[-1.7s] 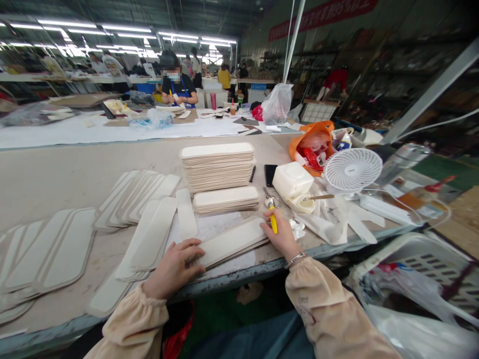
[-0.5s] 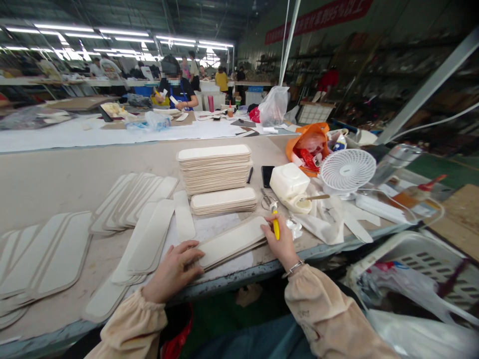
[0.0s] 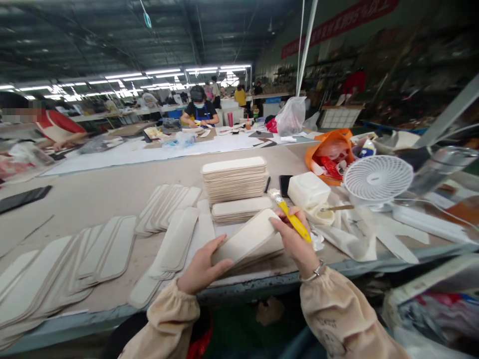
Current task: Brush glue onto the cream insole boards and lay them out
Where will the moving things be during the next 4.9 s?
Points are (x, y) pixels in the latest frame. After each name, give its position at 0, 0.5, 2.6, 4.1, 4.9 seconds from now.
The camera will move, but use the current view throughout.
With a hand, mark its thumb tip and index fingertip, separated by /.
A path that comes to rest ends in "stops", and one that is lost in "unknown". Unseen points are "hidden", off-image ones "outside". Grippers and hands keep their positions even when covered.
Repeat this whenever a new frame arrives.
cream padded insole board: (246, 239) (253, 258) (270, 273) (270, 265) (270, 265)
left hand: (228, 259)/(225, 240) (249, 274)/(249, 273) (277, 330)/(274, 307) (274, 313)/(269, 301) (268, 302)/(262, 298)

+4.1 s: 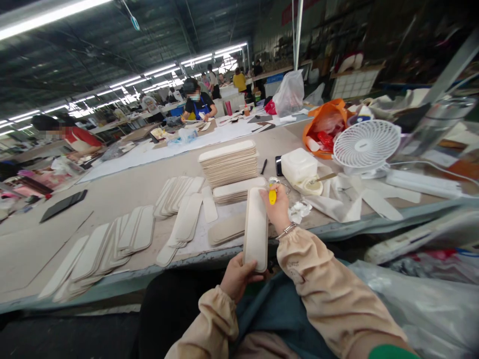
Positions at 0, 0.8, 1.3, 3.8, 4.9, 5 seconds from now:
yellow-handled glue brush: (272, 193) (275, 193) (272, 191) (274, 218) stops
left hand: (258, 260)/(259, 256) (255, 254)/(253, 255) (247, 248)/(246, 248) unknown
right hand: (263, 192)/(272, 192) (265, 191)/(274, 191) (261, 190)/(271, 190) (265, 219)/(270, 214) stops

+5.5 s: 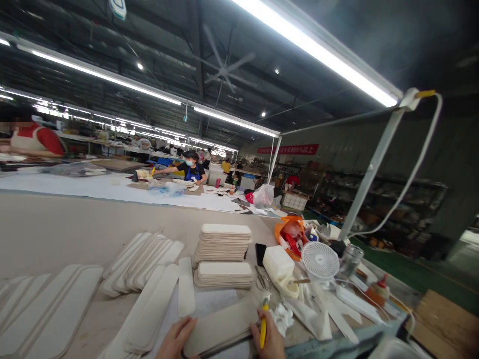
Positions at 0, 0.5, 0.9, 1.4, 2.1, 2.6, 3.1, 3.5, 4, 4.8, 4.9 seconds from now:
yellow-handled glue brush: (264, 324) (267, 322) (268, 311) (240, 317) (234, 308) (229, 315) (228, 321) (224, 317) (249, 305) (274, 302) (280, 303)
left hand: (190, 358)/(197, 323) (190, 351)/(196, 318) (199, 358)/(197, 307) (193, 356)/(195, 310) (192, 354)/(195, 311) (192, 351)/(195, 311) outside/(194, 305) outside/(196, 307) (195, 351)/(197, 311) stops
right hand: (254, 325)/(258, 317) (258, 323)/(260, 314) (266, 309)/(262, 306) (240, 313)/(233, 321) (239, 301)/(236, 308) (232, 305)/(231, 313) (227, 310)/(228, 317) (223, 308)/(224, 320) (250, 297)/(249, 305) (279, 296)/(277, 302) (285, 297)/(284, 304)

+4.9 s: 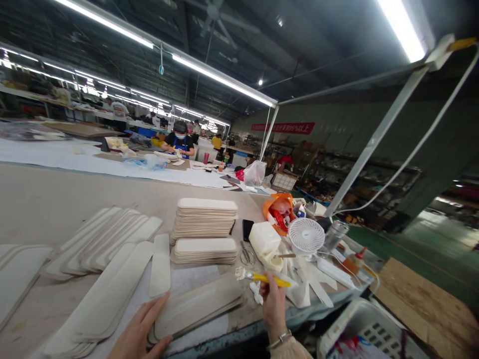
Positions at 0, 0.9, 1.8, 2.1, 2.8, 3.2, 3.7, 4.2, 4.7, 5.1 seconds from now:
yellow-handled glue brush: (263, 278) (298, 262) (299, 263) (298, 266) (247, 284) (200, 306) (239, 291) (227, 291) (220, 287) (250, 281)
left hand: (166, 329)/(168, 294) (166, 330)/(169, 293) (167, 330)/(169, 293) (167, 330)/(169, 293) (167, 342)/(167, 290) (168, 344)/(168, 289) (166, 339)/(168, 289) (167, 342)/(168, 290) (167, 341)/(170, 290) (166, 338)/(170, 290)
right hand: (269, 273)/(266, 278) (299, 258)/(297, 262) (296, 257)/(294, 265) (296, 260)/(295, 264) (248, 277)/(249, 277) (198, 299)/(199, 306) (237, 284)/(238, 293) (226, 286)/(227, 289) (219, 280)/(219, 293) (248, 274)/(248, 280)

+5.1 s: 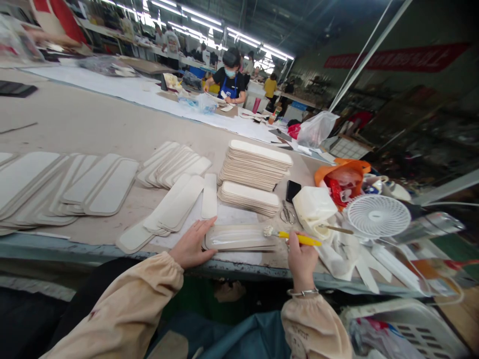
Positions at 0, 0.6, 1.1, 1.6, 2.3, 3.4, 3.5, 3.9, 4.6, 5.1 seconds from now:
yellow-handled glue brush: (292, 236) (259, 228) (295, 240) (234, 250) (279, 249) (221, 253) (223, 253) (292, 239) (279, 251) (291, 245)
left hand: (214, 248)/(218, 217) (215, 250)/(218, 216) (214, 248)/(218, 218) (215, 248)/(218, 218) (213, 248)/(217, 218) (214, 249)/(218, 218) (213, 249)/(218, 218) (214, 248)/(217, 218) (212, 248)/(217, 219) (211, 233)/(211, 216)
right hand: (293, 230)/(289, 235) (259, 221)/(256, 232) (291, 236)/(289, 235) (233, 251)/(229, 249) (274, 246)/(273, 245) (217, 252)/(214, 251) (217, 251)/(213, 249) (290, 235)/(287, 236) (276, 246)/(274, 248) (291, 239)/(287, 240)

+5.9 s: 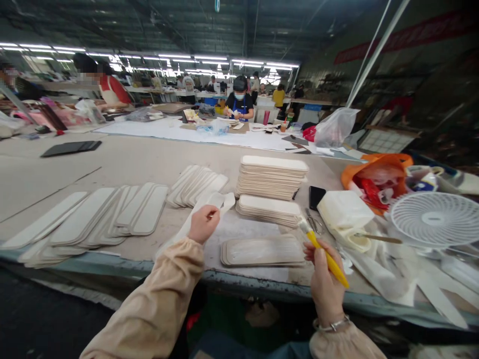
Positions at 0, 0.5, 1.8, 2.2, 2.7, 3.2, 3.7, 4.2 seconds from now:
yellow-handled glue brush: (322, 251) (316, 245) (304, 232) (262, 253) (311, 256) (321, 245) (322, 219) (322, 218)
beige insole board: (262, 249) (262, 249) (262, 249) (262, 249) (265, 252) (266, 249) (265, 232) (269, 236)
thin cream pad strip: (222, 207) (259, 240) (262, 250) (267, 248) (263, 249) (265, 247) (265, 231) (268, 235)
left hand: (218, 214)/(220, 215) (225, 231)/(224, 229) (233, 248)/(229, 252) (233, 246)/(231, 241) (233, 246)/(231, 241) (233, 246)/(235, 235) (242, 241)/(245, 235) (243, 239)/(252, 241)
right hand: (319, 250)/(316, 242) (306, 245)/(311, 244) (291, 237)/(295, 232) (252, 268)/(256, 261) (299, 255)/(304, 252) (302, 246)/(317, 246) (304, 220)/(321, 218) (306, 217)/(321, 217)

